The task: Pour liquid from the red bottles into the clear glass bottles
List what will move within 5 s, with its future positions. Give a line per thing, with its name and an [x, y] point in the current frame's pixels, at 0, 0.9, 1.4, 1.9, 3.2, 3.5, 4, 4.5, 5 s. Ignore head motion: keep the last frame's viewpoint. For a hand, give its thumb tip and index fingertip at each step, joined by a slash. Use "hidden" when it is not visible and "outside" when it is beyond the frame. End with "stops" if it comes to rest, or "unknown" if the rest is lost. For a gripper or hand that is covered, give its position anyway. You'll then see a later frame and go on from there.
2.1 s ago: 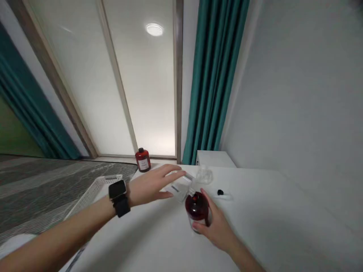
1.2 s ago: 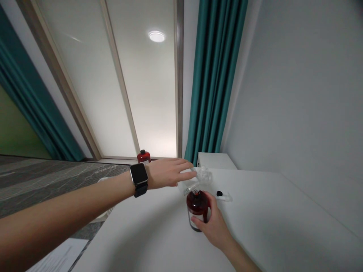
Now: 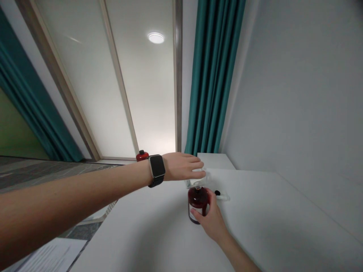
clear square glass bottle: [196, 180] [197, 183] [198, 184] [199, 185] [199, 184] [198, 185] [197, 182] [200, 186] [199, 186]
left hand: [194, 171]/[203, 177] [202, 176]/[208, 182] [204, 177]/[207, 183] [203, 178]/[208, 182] [198, 176]/[208, 181] [200, 176]/[208, 182] [196, 172]/[205, 179] [206, 180]/[209, 184] [206, 180]/[208, 185]

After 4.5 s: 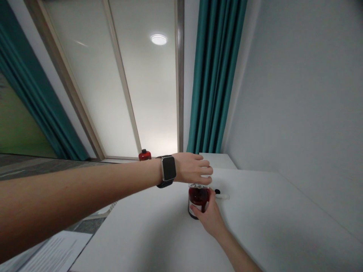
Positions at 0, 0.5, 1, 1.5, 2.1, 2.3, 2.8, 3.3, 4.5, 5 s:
clear square glass bottle: [199, 184] [198, 184] [198, 183] hidden hidden hidden [198, 179] [197, 179] [186, 176] [180, 179]
left hand: [204, 177]/[207, 182] [205, 177]/[207, 183] [205, 176]/[206, 181] [207, 180]/[207, 183] [208, 180]/[208, 183] [207, 180]/[208, 183] [193, 170]/[207, 175] [192, 171]/[206, 173] [179, 179]/[191, 169] [176, 188]/[178, 171]

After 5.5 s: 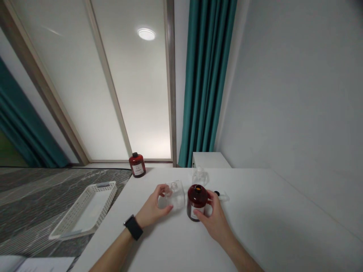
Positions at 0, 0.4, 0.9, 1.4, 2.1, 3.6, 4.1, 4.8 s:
clear square glass bottle: [175, 195] [173, 197] [171, 195] [172, 195] [170, 199] [182, 218] [186, 227] [195, 232]
white bottle stopper with thin stem: [223, 198] [223, 198] [223, 198] [221, 197] [225, 187] [194, 216] [196, 220] [198, 223]
left hand: [171, 205]/[170, 190] [168, 207]/[168, 191] [167, 204]/[164, 187] [166, 204]/[163, 188] [167, 205]/[165, 191] [187, 232]/[183, 204] [188, 243]/[183, 202] [193, 258]/[193, 218]
right hand: [197, 209]/[204, 192] [197, 207]/[205, 194] [215, 195]/[214, 190] [224, 202]/[220, 191] [226, 189]/[228, 188] [198, 219]/[198, 213] [202, 225]/[195, 210] [197, 229]/[198, 214]

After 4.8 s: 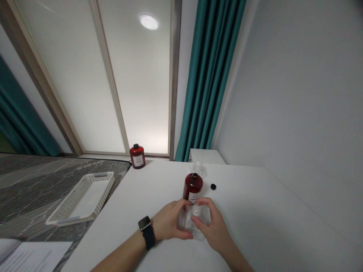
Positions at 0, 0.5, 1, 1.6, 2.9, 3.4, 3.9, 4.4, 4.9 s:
left hand: [190, 242]/[191, 207] [190, 241]/[191, 207] [190, 239]/[189, 207] [191, 238]/[189, 206] [191, 239]/[190, 206] [191, 237]/[191, 207] [192, 234]/[192, 206] [193, 234]/[190, 208] [183, 199]/[183, 193]
right hand: [195, 217]/[196, 204] [197, 218]/[199, 201] [197, 221]/[202, 199] [197, 218]/[203, 195] [199, 215]/[199, 200] [197, 215]/[199, 198] [198, 214]/[199, 198] [197, 214]/[200, 197] [201, 212]/[206, 197]

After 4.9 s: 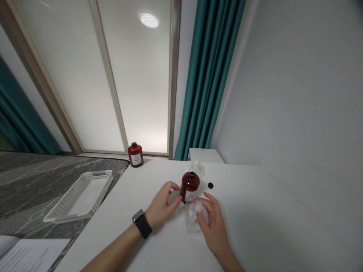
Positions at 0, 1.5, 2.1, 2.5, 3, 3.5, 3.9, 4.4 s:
red bottle with white label: [189, 187] [169, 188] [170, 188] [170, 188] [173, 191] [184, 197] stops
clear square glass bottle: [196, 217] [196, 175] stops
white bottle stopper with thin stem: [199, 207] [197, 165] stops
small black screw cap: [210, 185] [210, 185] [210, 185] [211, 185] [211, 178] [195, 181] [186, 185] [187, 185]
left hand: [180, 197]/[180, 191] [172, 192]/[168, 175] [171, 192]/[167, 175] [171, 192]/[167, 174] [175, 197]/[171, 177] [185, 209]/[184, 183] [185, 211]/[184, 186] [186, 211]/[184, 186]
right hand: [198, 210]/[203, 195] [195, 174]/[200, 163] [211, 188]/[208, 181] [209, 188]/[207, 181] [210, 178]/[209, 176] [197, 182]/[196, 179] [191, 188]/[189, 186] [192, 189]/[191, 188]

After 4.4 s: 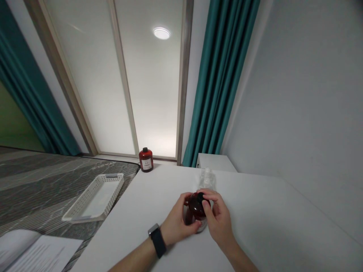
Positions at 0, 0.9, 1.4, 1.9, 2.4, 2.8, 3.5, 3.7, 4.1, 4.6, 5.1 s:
left hand: [198, 224]/[196, 196] [198, 224]/[196, 196] [189, 201]/[188, 190] [204, 195]/[201, 195] [204, 199]/[202, 194] [203, 194]/[200, 193] [201, 202]/[200, 190] [203, 208]/[201, 192] [193, 199]/[195, 189] [204, 201]/[200, 198] [206, 200]/[202, 197]
right hand: [205, 200]/[203, 199] [206, 207]/[206, 191] [201, 213]/[207, 188] [196, 218]/[205, 185] stops

